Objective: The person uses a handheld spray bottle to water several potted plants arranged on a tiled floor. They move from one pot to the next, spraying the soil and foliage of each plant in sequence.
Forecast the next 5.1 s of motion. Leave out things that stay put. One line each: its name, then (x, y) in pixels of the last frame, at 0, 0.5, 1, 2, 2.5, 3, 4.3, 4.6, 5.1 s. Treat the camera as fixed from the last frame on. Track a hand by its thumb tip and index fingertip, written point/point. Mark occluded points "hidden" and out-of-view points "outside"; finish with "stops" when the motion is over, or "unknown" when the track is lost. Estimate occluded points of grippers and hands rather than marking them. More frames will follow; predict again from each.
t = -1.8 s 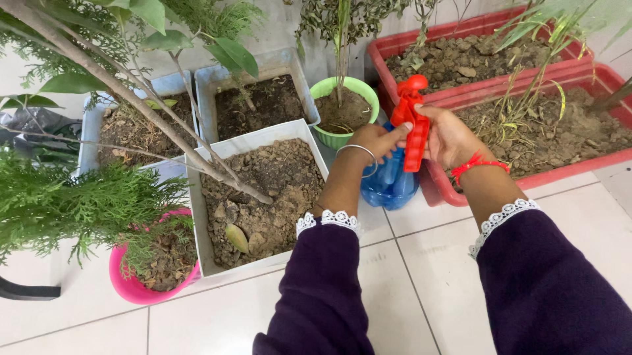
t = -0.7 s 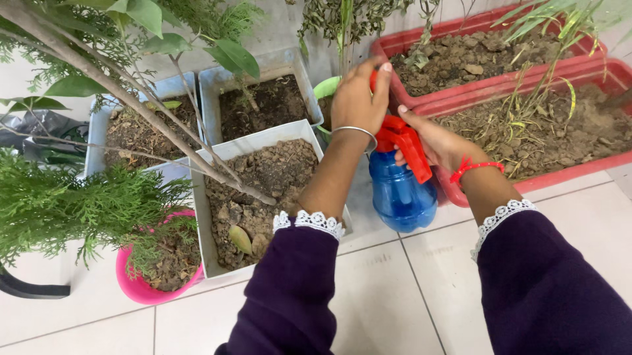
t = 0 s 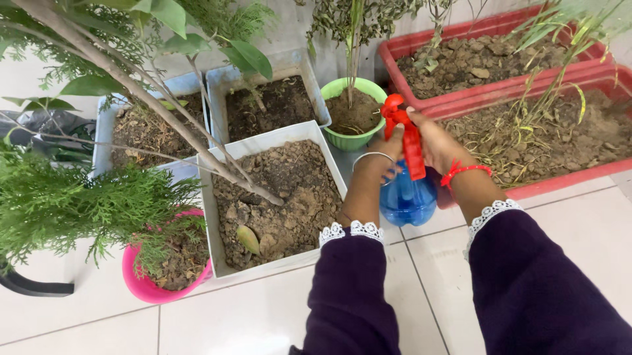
blue spray bottle with red pump head: (406, 170) (396, 178) (391, 174) (391, 176) (392, 177) (391, 179) stops
left hand: (402, 128)/(401, 148) (372, 120)/(392, 136) (365, 115)/(383, 131) (341, 108)/(368, 131) (342, 109)/(366, 130) (352, 112)/(371, 125) (348, 110)/(370, 130) stops
right hand: (412, 112)/(395, 127) (401, 131)/(391, 134) (389, 172)/(395, 131) (378, 185)/(393, 146) (378, 185)/(387, 143) (377, 183)/(387, 149) (375, 183)/(391, 144) (374, 186)/(386, 151) (375, 185)/(385, 151)

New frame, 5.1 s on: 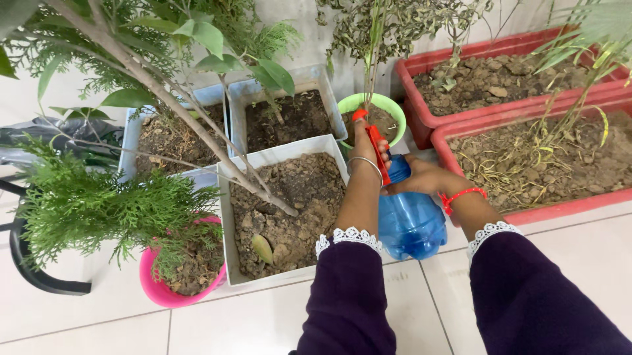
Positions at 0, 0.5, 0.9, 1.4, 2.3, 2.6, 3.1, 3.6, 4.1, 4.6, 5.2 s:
blue spray bottle with red pump head: (401, 193) (399, 194) (400, 192) (401, 193) (386, 173) (375, 164) (367, 163) (367, 167) (374, 164) stops
left hand: (360, 120)/(382, 142) (359, 122)/(380, 142) (363, 123)/(384, 140) (365, 122)/(385, 139) (388, 129)/(404, 141) (401, 125)/(412, 138) (406, 133)/(405, 134) (385, 132)/(391, 130) (360, 132)/(381, 127) (358, 127)/(381, 124) (362, 123)/(385, 122)
right hand: (387, 196)/(397, 163) (384, 198)/(398, 164) (385, 197)/(397, 163) (387, 195)/(398, 162) (413, 189)/(408, 149) (402, 107)/(399, 100) (360, 58)/(371, 31) (368, 123)/(368, 110) (369, 121)/(372, 134) (370, 124)/(373, 141) (381, 126)/(376, 133)

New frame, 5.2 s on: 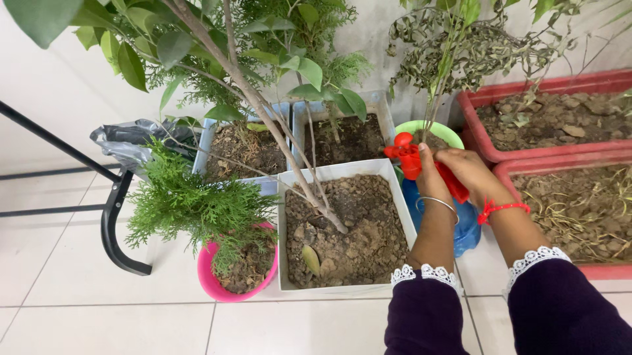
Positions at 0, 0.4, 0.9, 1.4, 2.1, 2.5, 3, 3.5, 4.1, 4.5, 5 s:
left hand: (417, 148)/(439, 149) (426, 148)/(448, 151) (428, 146)/(448, 150) (428, 143)/(448, 150) (429, 143)/(448, 143) (440, 155)/(446, 181) (459, 184)/(442, 193) (466, 169)/(462, 175) (451, 165)/(443, 177) (438, 161)/(433, 171) (435, 161)/(429, 173)
right hand: (437, 152)/(429, 159) (441, 153)/(434, 163) (446, 149)/(437, 157) (445, 150)/(438, 160) (446, 147)/(441, 159) (444, 147)/(437, 158) (449, 154)/(440, 164) (436, 145)/(436, 167) (423, 146)/(422, 166) (416, 152)/(413, 163) (412, 153)/(414, 168)

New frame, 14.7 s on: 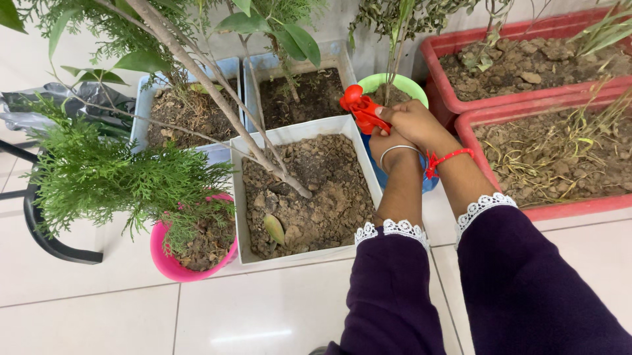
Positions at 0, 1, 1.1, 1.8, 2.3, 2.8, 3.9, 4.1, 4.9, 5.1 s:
blue spray bottle with red pump head: (387, 144) (386, 142) (386, 142) (387, 140) (427, 151) (453, 230) (356, 316) (348, 322) (317, 321) (318, 322)
left hand: (399, 115)/(397, 124) (400, 116)/(395, 124) (397, 114)/(394, 122) (400, 112)/(396, 122) (410, 100)/(384, 114) (491, 139)/(485, 121) (347, 212)/(341, 212) (323, 253)/(321, 248) (307, 274)/(295, 223) (307, 288)/(294, 229)
right hand: (377, 110)/(380, 127) (373, 104)/(378, 127) (374, 108)/(379, 127) (380, 108)/(377, 118) (453, 87)/(443, 111) (474, 206)/(462, 224) (396, 292)/(374, 293) (386, 297)/(369, 296) (342, 269)/(329, 278) (337, 278)/(326, 286)

